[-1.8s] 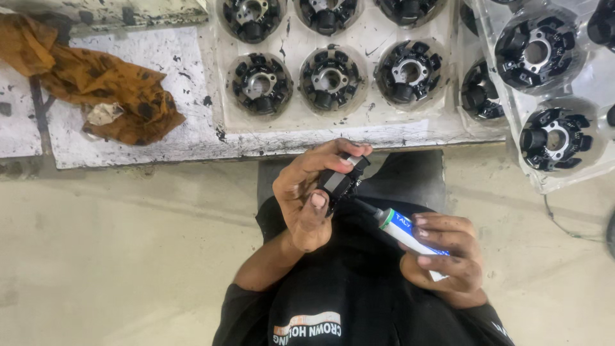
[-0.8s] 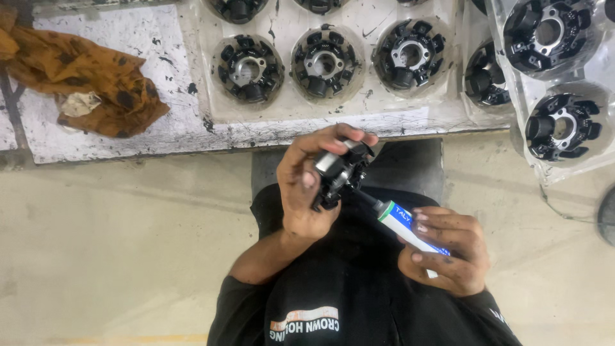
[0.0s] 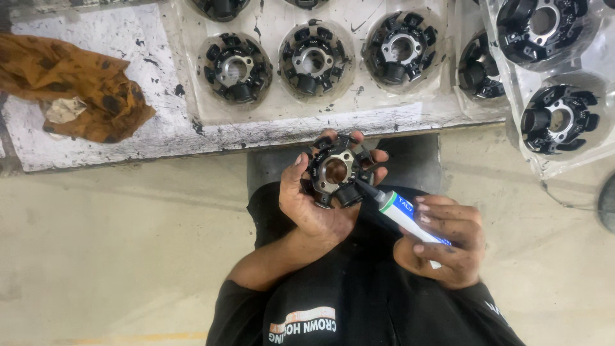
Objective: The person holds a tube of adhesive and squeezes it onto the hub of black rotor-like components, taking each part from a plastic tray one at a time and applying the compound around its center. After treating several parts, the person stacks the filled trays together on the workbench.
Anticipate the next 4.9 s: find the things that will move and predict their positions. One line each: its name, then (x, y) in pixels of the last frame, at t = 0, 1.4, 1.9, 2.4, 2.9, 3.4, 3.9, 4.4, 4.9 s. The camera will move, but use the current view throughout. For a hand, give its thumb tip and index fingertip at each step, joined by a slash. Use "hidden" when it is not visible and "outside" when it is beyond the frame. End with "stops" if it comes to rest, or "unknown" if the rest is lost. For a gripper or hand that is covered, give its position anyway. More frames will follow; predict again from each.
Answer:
white and blue adhesive tube: (406, 216) (416, 171) (415, 164) (407, 180) (444, 156) (386, 181) (403, 202) (398, 226) (396, 226)
black rotor with metal hub: hidden outside outside outside (360, 160) (306, 139) (307, 168) (330, 180) (345, 175)
right hand: (397, 228)/(421, 246) (420, 175)/(443, 181) (417, 167)/(438, 175) (414, 186)/(435, 192) (455, 168)/(473, 175) (392, 190)/(419, 183) (399, 209)/(431, 218) (392, 231)/(423, 244) (388, 248)/(402, 254)

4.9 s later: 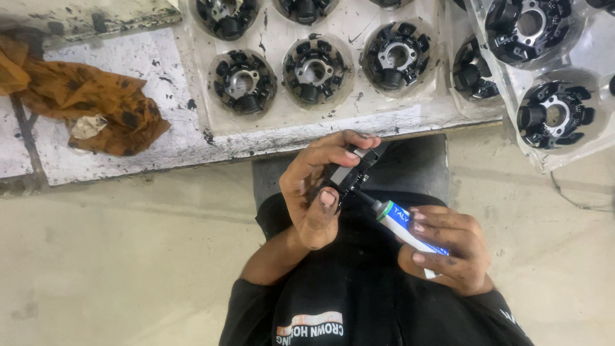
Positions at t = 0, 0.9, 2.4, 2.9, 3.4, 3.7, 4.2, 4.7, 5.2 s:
white and blue adhesive tube: (404, 227) (413, 225) (419, 152) (384, 132) (388, 130) (400, 144) (401, 209) (404, 218) (405, 219)
black rotor with metal hub: (350, 174) (339, 172) outside hidden hidden hidden hidden hidden hidden
black rotor with metal hub: hidden hidden hidden hidden outside (286, 79) (330, 160) (341, 177) (335, 173)
left hand: (331, 194)/(353, 162) (294, 164)/(330, 130) outside unknown
right hand: (397, 250)/(411, 253) (404, 231)/(436, 247) (417, 156)/(439, 170) (374, 152)/(391, 151) (380, 135)/(395, 146) (399, 148)/(427, 159) (402, 219)/(430, 227) (400, 227)/(416, 244) (406, 226)/(422, 247)

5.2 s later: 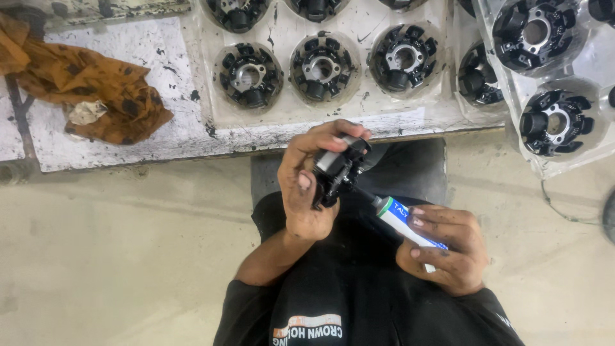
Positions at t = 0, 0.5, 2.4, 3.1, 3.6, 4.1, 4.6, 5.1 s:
white and blue adhesive tube: (404, 222) (410, 220) (391, 128) (385, 124) (396, 117) (403, 204) (396, 223) (400, 228)
black rotor with metal hub: hidden hidden hidden hidden outside (313, 151) (336, 186) (346, 184)
left hand: (301, 175)/(338, 149) (302, 157)/(341, 133) unknown
right hand: (403, 229)/(419, 250) (405, 227)/(424, 251) (383, 141)/(395, 141) (379, 138)/(392, 140) (399, 122)/(410, 133) (400, 205)/(428, 221) (401, 229)/(419, 248) (401, 232)/(416, 254)

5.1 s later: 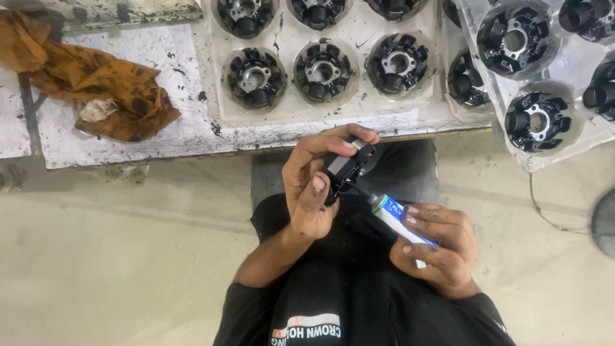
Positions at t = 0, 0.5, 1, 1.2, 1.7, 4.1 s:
white and blue adhesive tube: (398, 220) (400, 219) (403, 216) (406, 216) (403, 214) (379, 119)
black rotor with metal hub: (348, 170) (334, 165) (344, 166) (341, 165) (340, 165) hidden
left hand: (319, 178)/(348, 151) (291, 155)/(328, 137) (297, 151)/(344, 131) stops
right hand: (398, 225)/(414, 243) (402, 225)/(417, 243) (402, 222)/(417, 245) (404, 222)/(420, 244) (406, 220)/(420, 236) (378, 131)/(387, 137)

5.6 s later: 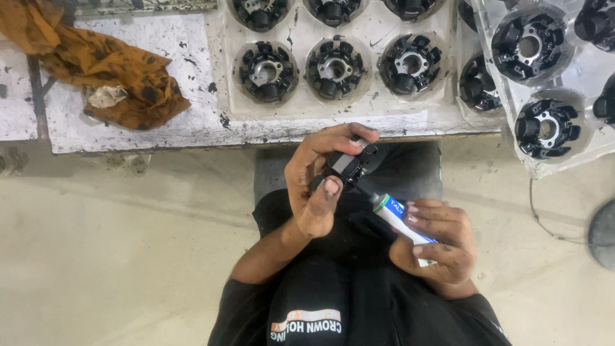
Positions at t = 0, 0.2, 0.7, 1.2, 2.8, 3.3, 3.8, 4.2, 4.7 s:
white and blue adhesive tube: (399, 219) (399, 220) (408, 212) (410, 212) (386, 148) (382, 149) (383, 128) (404, 145) (407, 206)
black rotor with metal hub: (348, 169) (344, 166) (338, 160) (342, 162) hidden hidden hidden hidden hidden
black rotor with metal hub: hidden hidden hidden hidden hidden hidden outside (318, 61) (364, 144)
left hand: (335, 180)/(353, 148) (330, 175)/(348, 147) (297, 151)/(332, 123) (306, 146)/(342, 128) unknown
right hand: (391, 232)/(420, 247) (390, 233)/(421, 246) (402, 212)/(438, 235) (403, 212)/(439, 234) (375, 160)/(392, 161) (373, 158)/(390, 160) (377, 139)/(390, 145) (399, 146)/(429, 156) (403, 212)/(442, 225)

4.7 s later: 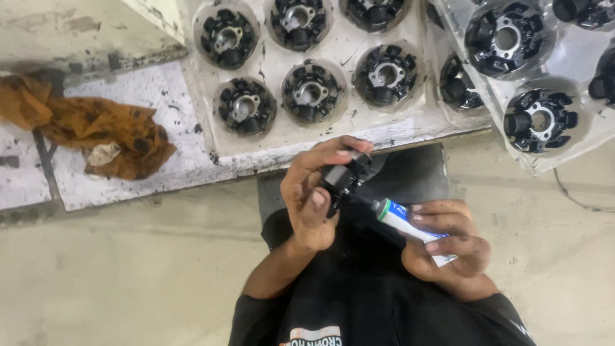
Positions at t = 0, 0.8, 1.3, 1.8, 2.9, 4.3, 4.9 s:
white and blue adhesive tube: (406, 223) (411, 233) (412, 230) (412, 229) (453, 235) (484, 40) (160, 130)
black rotor with metal hub: (343, 181) (352, 185) (342, 181) (341, 181) (312, 144) hidden hidden
left hand: (317, 192)/(344, 157) (333, 197)/(353, 168) (307, 184)/(338, 159) (303, 175)/(335, 150) (270, 129)/(308, 112) unknown
right hand: (404, 229)/(442, 241) (411, 241)/(431, 262) (408, 237)/(434, 255) (406, 238)/(436, 251) (455, 242)/(497, 255) (482, 51)/(558, 20) (216, 123)/(223, 72)

